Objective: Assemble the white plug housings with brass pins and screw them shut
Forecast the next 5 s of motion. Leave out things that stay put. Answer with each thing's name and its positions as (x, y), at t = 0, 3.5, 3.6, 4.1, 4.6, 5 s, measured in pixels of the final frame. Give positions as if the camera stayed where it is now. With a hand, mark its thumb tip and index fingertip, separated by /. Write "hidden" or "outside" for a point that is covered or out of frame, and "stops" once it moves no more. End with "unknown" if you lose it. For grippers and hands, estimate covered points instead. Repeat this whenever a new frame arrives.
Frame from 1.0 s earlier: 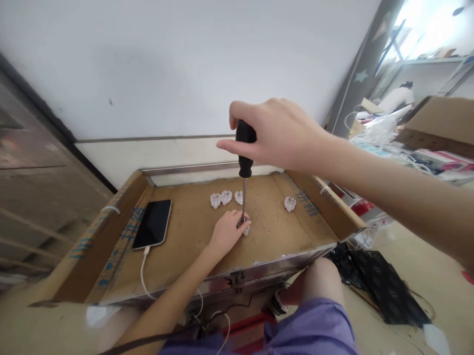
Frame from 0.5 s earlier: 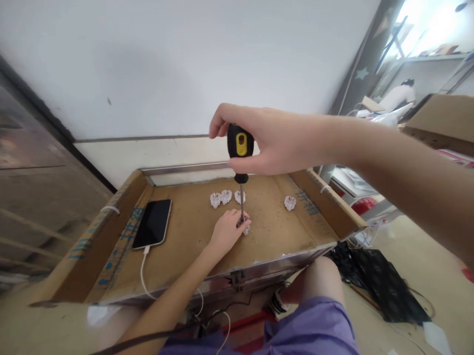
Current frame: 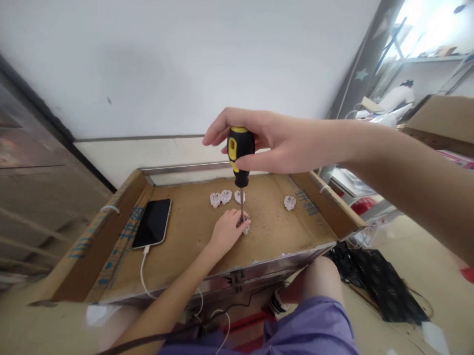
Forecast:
black and yellow screwdriver: (241, 172) hidden (367, 262) (340, 237) (321, 213) (311, 207)
white plug housing: (245, 226) (246, 193) stops
white plug housing: (290, 203) (257, 231) (255, 232) (250, 231) (251, 229) (253, 227)
left hand: (248, 221)/(247, 220) (260, 223)/(260, 216) (260, 224)/(259, 217) stops

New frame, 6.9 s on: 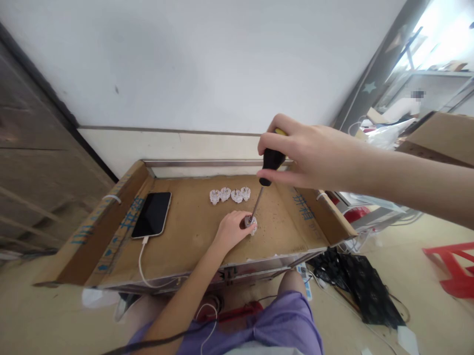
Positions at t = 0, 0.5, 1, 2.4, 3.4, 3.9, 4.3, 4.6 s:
black and yellow screwdriver: (267, 173) (272, 177) (272, 176) (271, 174) (275, 173) (289, 156) (299, 215) (293, 214)
left hand: (253, 224)/(251, 217) (254, 224)/(252, 217) (254, 224)/(252, 216) (254, 223)/(252, 216) (254, 223)/(252, 216) (243, 211)/(245, 205) (232, 209)/(235, 204) (230, 209)/(233, 205)
right hand: (271, 170)/(262, 158) (279, 177)/(264, 162) (273, 174)/(257, 154) (273, 169)/(258, 156) (281, 171)/(272, 159) (308, 157)/(291, 142) (312, 227)/(314, 219) (288, 229)/(290, 221)

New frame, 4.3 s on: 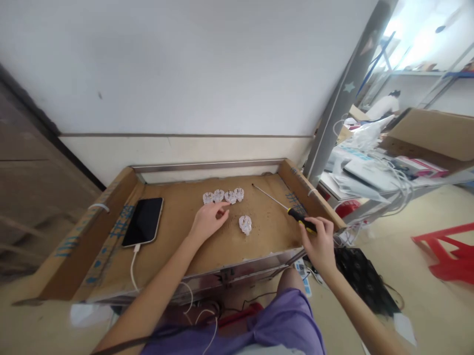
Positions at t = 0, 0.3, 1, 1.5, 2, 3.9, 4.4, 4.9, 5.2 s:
black and yellow screwdriver: (290, 212) (285, 212) (283, 218) stops
white plug housing: (245, 225) (245, 225) (233, 215) (232, 222) (238, 224) stops
clear plastic plug cover: hidden hidden (238, 213) (248, 214) (247, 207) (249, 213) stops
left hand: (225, 210)/(228, 206) (223, 211)/(225, 207) (234, 227)/(232, 210) (241, 235)/(235, 217) (236, 209)/(237, 204) unknown
right hand: (303, 222)/(304, 214) (281, 227)/(282, 218) (228, 216)/(232, 210) (238, 216)/(243, 211) (241, 205)/(243, 203) unknown

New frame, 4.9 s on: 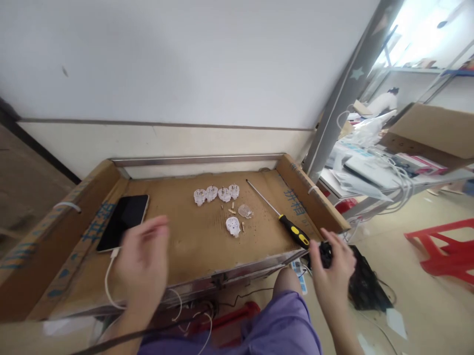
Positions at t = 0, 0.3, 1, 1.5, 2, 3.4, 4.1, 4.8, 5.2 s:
black and yellow screwdriver: (281, 218) (283, 218) (337, 186) (311, 186) (310, 186) hidden (283, 169) (283, 164) (288, 170)

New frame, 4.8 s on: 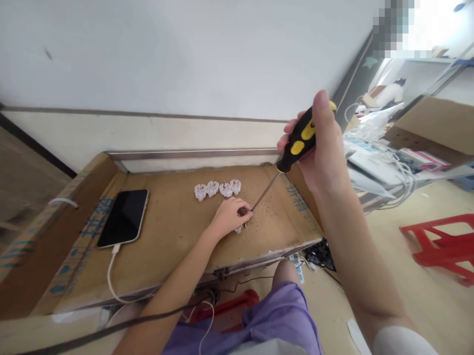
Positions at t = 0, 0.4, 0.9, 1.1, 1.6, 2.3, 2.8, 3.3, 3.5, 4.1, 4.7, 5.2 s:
black and yellow screwdriver: (289, 160) (293, 167) (292, 167) (292, 166) (291, 166) (289, 168) (282, 170) (269, 161) (275, 165) (278, 168) (274, 169) (272, 169)
right hand: (317, 88)/(296, 120) (352, 93)/(318, 136) (348, 95)/(317, 142) (347, 99)/(316, 142) (341, 100)/(314, 145) (340, 102)/(311, 146) (297, 108)/(300, 127) (270, 103)/(285, 123) (279, 113)/(282, 113) (279, 108)/(286, 106) (266, 103)/(276, 108) (257, 104)/(274, 115)

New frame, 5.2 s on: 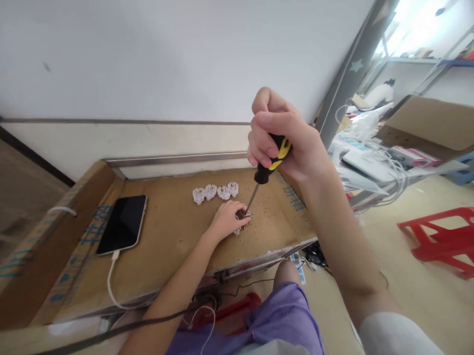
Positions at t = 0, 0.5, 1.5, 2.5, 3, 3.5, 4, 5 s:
black and yellow screwdriver: (264, 172) (262, 170) (264, 164) (336, 202) (320, 188) (295, 229) (279, 214) (280, 215)
left hand: (249, 219)/(247, 216) (249, 215)/(246, 216) (249, 215)/(245, 218) (250, 211)/(249, 212) (247, 207)/(250, 204) (237, 198)/(240, 193) (218, 216)/(220, 216) (208, 211)/(210, 209)
right hand: (247, 113)/(264, 122) (245, 112)/(264, 128) (294, 103)/(257, 124) (400, 186)/(362, 185) (372, 181)/(336, 174) (305, 251)/(313, 244) (283, 227)/(286, 228) (284, 227)/(286, 227)

